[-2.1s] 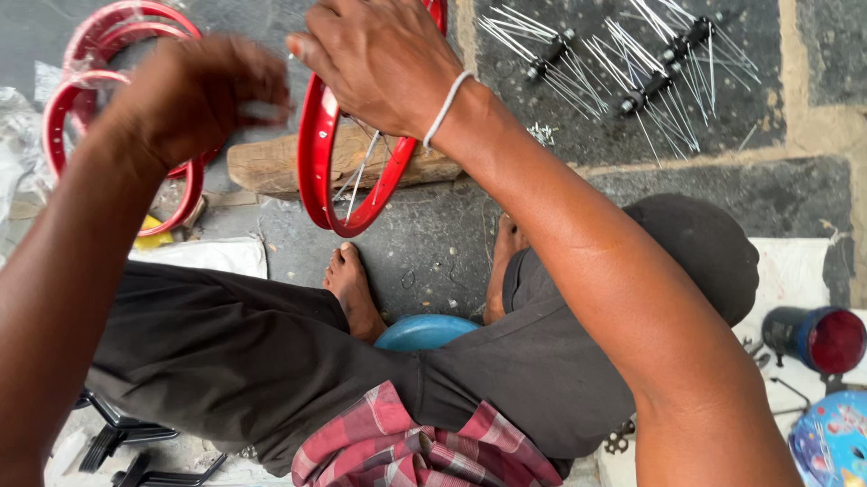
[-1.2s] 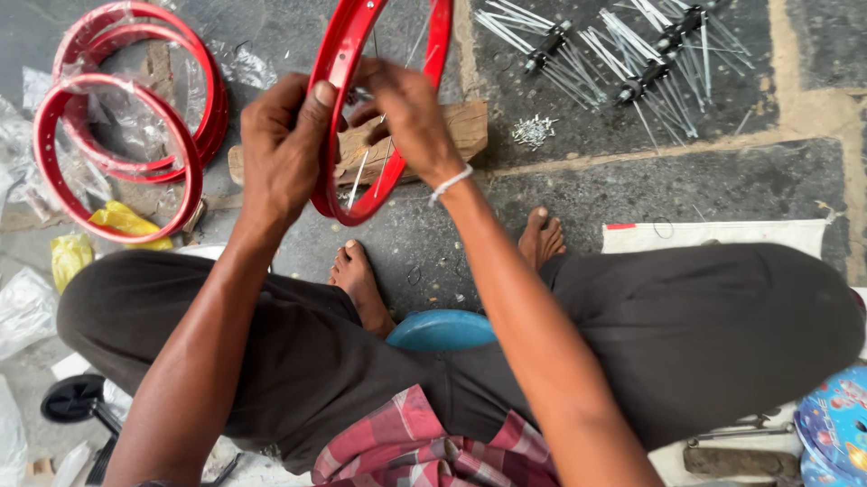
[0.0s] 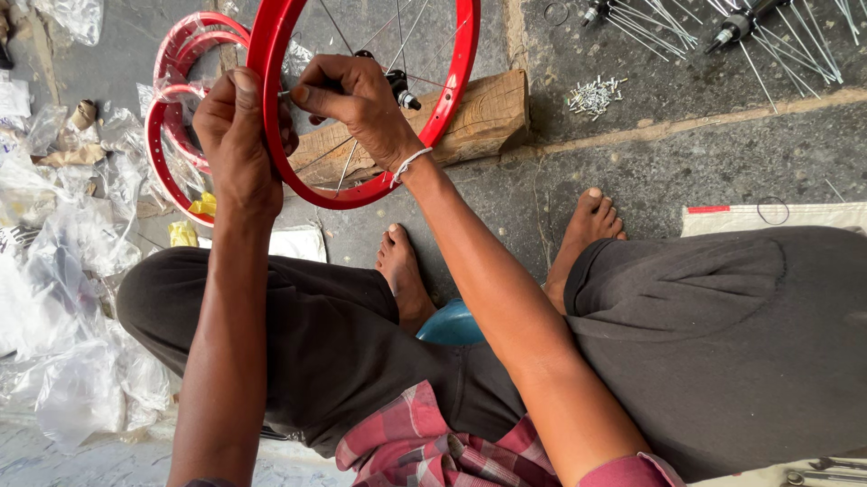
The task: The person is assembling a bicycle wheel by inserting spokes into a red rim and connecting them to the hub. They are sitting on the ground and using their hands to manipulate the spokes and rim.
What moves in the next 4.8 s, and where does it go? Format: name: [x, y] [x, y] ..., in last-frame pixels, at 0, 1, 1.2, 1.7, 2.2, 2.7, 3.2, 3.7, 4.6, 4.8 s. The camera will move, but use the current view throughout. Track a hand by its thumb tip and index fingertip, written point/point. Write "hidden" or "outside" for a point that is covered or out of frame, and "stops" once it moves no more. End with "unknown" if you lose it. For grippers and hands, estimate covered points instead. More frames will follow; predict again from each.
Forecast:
left hand: [240, 78]/[275, 93] [246, 74]/[281, 93] [240, 74]/[274, 91] [242, 78]/[271, 98] [246, 79]/[283, 104] [240, 78]/[278, 102] [245, 81]/[278, 96] [244, 80]/[277, 92] [254, 94]/[261, 65] [251, 91]/[259, 63]
right hand: [292, 91]/[301, 107] [298, 100]/[301, 111] [298, 95]/[300, 110] [296, 90]/[299, 104] [299, 93]/[301, 106] [301, 94]/[299, 108] [299, 94]/[296, 105] [299, 93]/[298, 105] [289, 77]/[277, 112] [292, 110]/[284, 75]

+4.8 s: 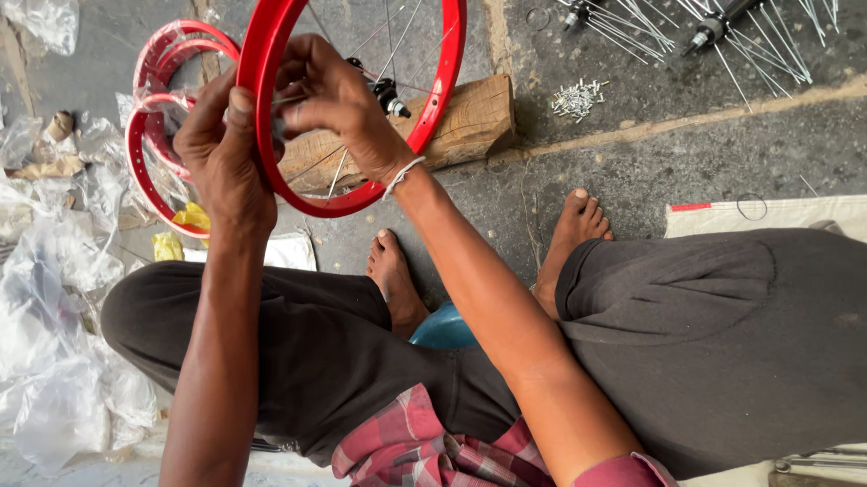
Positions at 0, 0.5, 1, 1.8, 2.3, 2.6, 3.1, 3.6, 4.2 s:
red bicycle wheel rim with hub and spokes: [352, 81] [354, 81] [355, 82] [331, 85] [295, 101] [243, 98] [329, 61] [191, 102] [311, 106]
left hand: [238, 96]/[246, 67] [243, 98]/[255, 73] [247, 99]/[261, 73] [241, 82]/[270, 70] [241, 83]/[304, 103] [156, 95]/[245, 120] [107, 131]/[213, 146] [97, 125]/[205, 146] [246, 95]/[278, 108]
right hand: [281, 114]/[271, 79] [274, 123]/[268, 80] [299, 84]/[303, 116] [341, 152]/[313, 117] [399, 175]/[387, 144] [411, 136]/[410, 130] [422, 132]/[421, 131] [436, 94]/[433, 84] [298, 103]/[300, 102]

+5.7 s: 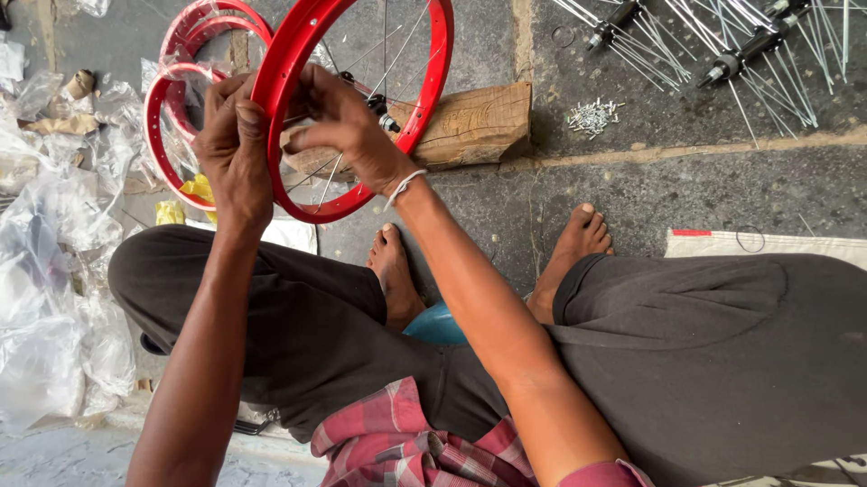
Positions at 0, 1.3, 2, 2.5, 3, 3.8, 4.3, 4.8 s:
red bicycle wheel rim with hub and spokes: [354, 92] [345, 95] [343, 97] [339, 92] [326, 167] [232, 223] [241, 205] [267, 172]
left hand: [251, 106]/[276, 83] [245, 117]/[254, 72] [245, 124]/[252, 81] [248, 124]/[244, 89] [216, 144]/[216, 122] [98, 285]/[58, 264] [141, 253]/[102, 234] [165, 217]/[156, 186]
right hand: [283, 131]/[271, 96] [282, 122]/[269, 53] [272, 135]/[261, 93] [272, 125]/[256, 116] [269, 147]/[273, 164] [192, 218]/[225, 238] [199, 214]/[231, 232] [217, 177]/[213, 199]

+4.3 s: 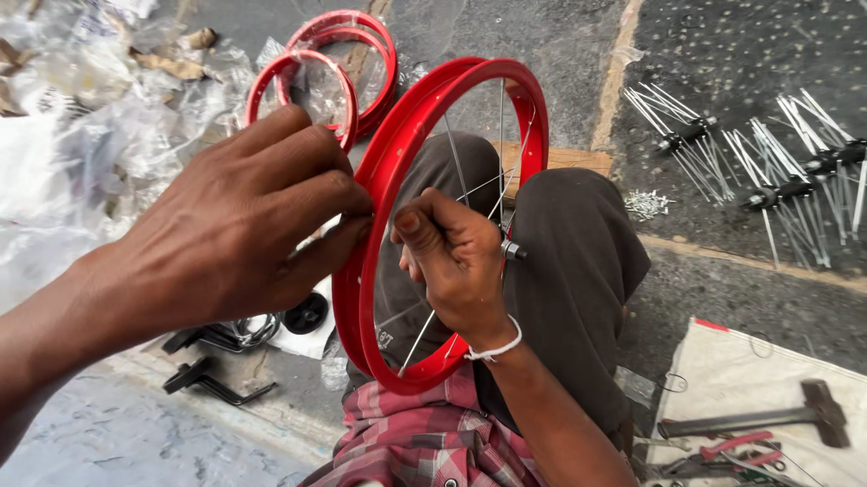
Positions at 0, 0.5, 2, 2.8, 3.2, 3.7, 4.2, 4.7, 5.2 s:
red bicycle wheel rim with hub and spokes: [440, 226] [471, 209] [452, 240] [439, 219] [433, 225] [436, 220] [468, 242] [455, 298] [473, 250]
left hand: [353, 233]/[346, 210] [389, 215]/[405, 192] [301, 281]/[368, 310] [287, 276]/[382, 268] [304, 286]/[352, 268] [313, 290]/[355, 288] [345, 311]/[374, 302] [349, 334]/[382, 328] [350, 252]/[364, 250]
right hand: [404, 219]/[394, 236] [435, 199]/[406, 209] [519, 262]/[538, 241] [392, 273]/[401, 275] [390, 272]/[404, 276] [382, 278]/[400, 279] [405, 288]/[412, 290] [375, 318]/[393, 318] [398, 264]/[423, 262]

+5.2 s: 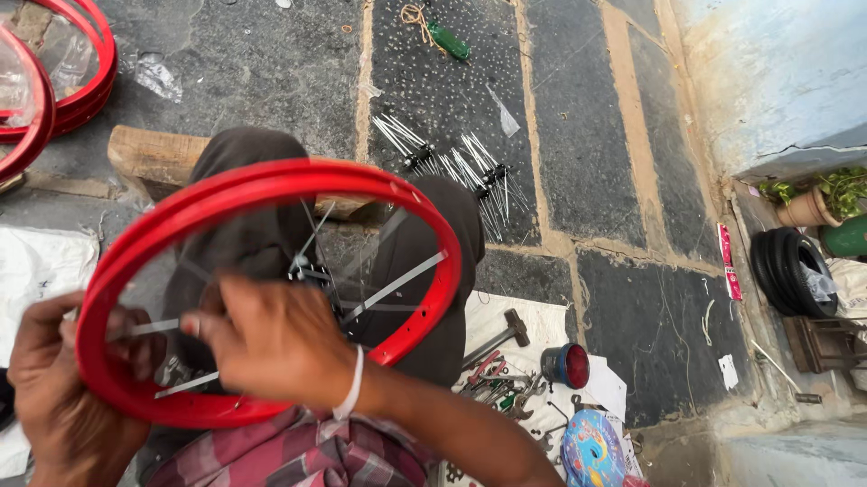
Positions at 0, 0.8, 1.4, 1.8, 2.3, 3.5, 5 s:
red bicycle wheel rim with hub and spokes: [271, 291] [290, 288] [315, 268] [312, 267] [319, 181] [296, 140] [333, 144]
left hand: [73, 333]/[96, 326] [115, 339]/[114, 316] [146, 334]/[143, 314] [151, 336]/[142, 316] [142, 263]/[225, 247] [276, 85]/[302, 135] [317, 192]/[312, 156]
right hand: [193, 325]/[221, 316] [204, 306]/[234, 303] [232, 301]/[251, 299] [235, 301]/[254, 301] [272, 232]/[279, 232] [362, 144]/[366, 128] [410, 262]/[407, 267]

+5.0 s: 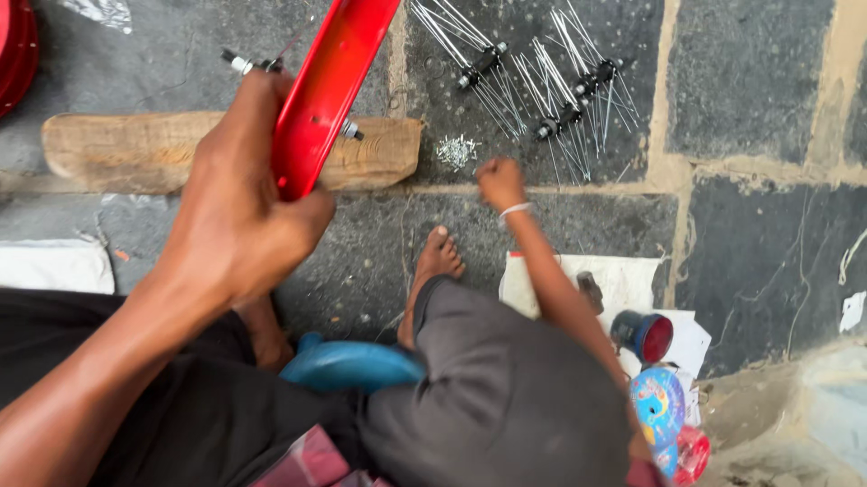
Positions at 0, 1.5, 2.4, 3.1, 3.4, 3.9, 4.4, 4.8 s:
red bicycle wheel rim with hub and spokes: [325, 81] [344, 120] [285, 80] [251, 90] [246, 86] [271, 114] [320, 111] [332, 105]
left hand: [310, 189]/[291, 115] [351, 244]/[342, 157] [321, 195]/[298, 107] [326, 206]/[306, 112] [332, 193]/[308, 106] [232, 103]/[250, 115] [234, 86]/[211, 80] [212, 80]/[208, 104]
right hand: [482, 166]/[479, 173] [377, 145]/[359, 108] [363, 89]/[350, 70] [304, 147]/[276, 79] [293, 138]/[263, 77] [263, 86]/[235, 89] [251, 99]/[237, 123] [271, 97]/[242, 125]

